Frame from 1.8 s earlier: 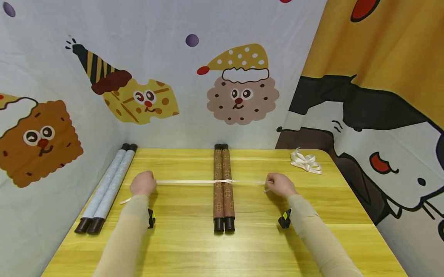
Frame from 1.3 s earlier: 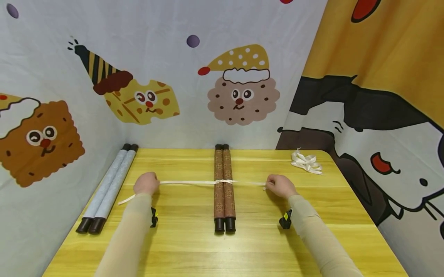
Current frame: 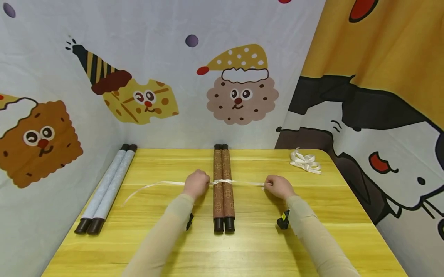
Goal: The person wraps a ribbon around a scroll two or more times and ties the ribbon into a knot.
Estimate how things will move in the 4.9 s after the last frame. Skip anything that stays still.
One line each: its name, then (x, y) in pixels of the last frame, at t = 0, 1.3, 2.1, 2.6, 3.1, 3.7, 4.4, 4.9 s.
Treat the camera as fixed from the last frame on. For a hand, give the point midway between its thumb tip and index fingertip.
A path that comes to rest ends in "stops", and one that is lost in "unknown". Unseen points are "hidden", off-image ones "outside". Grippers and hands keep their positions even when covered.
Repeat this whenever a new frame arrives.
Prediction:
left hand: (207, 185) (218, 172) (223, 175) stops
right hand: (268, 186) (269, 187) (269, 187) (268, 185) (264, 183) (266, 186) (258, 150) (228, 145)

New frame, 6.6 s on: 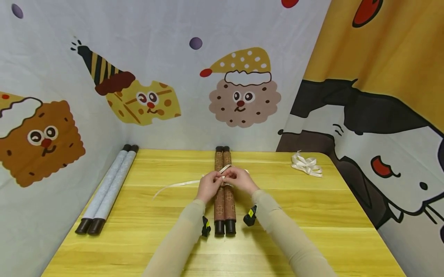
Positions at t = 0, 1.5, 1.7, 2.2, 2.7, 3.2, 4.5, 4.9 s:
left hand: (223, 178) (208, 174) (212, 178) (207, 174) (186, 161) (168, 160) (222, 192) (236, 196)

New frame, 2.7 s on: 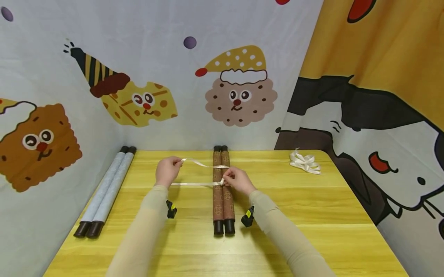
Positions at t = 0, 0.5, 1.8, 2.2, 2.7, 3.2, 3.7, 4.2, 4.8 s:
left hand: (183, 162) (165, 161) (219, 192) (234, 195) (234, 197) (218, 176) (222, 178) stops
right hand: (225, 179) (225, 178) (225, 177) (225, 177) (224, 177) (223, 176) (222, 176) (223, 176) (238, 193)

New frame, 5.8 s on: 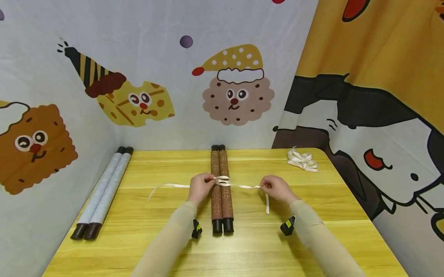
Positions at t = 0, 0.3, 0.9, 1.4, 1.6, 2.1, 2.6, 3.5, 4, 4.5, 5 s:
right hand: (263, 189) (267, 188) (262, 193) (246, 189) (245, 189) (241, 190) (238, 189) (238, 190) (239, 191) (239, 190) (231, 187)

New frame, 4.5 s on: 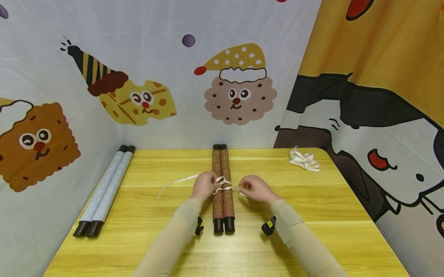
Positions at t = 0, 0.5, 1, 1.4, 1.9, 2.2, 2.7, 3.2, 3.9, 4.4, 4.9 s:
right hand: (241, 189) (232, 187) (228, 189) (231, 188) (237, 186) (239, 188) (236, 195) (228, 186) (223, 184) (223, 183) (223, 181)

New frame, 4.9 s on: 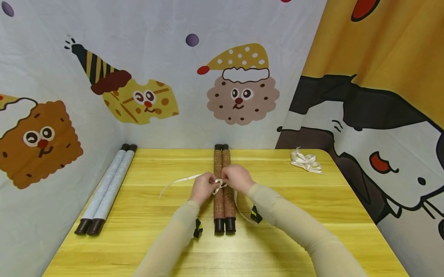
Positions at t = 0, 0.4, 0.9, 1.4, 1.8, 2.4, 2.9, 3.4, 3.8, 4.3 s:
right hand: (225, 181) (224, 180) (221, 181) (221, 181) (222, 181) (220, 181) (219, 180) (218, 179) (218, 179) (215, 188)

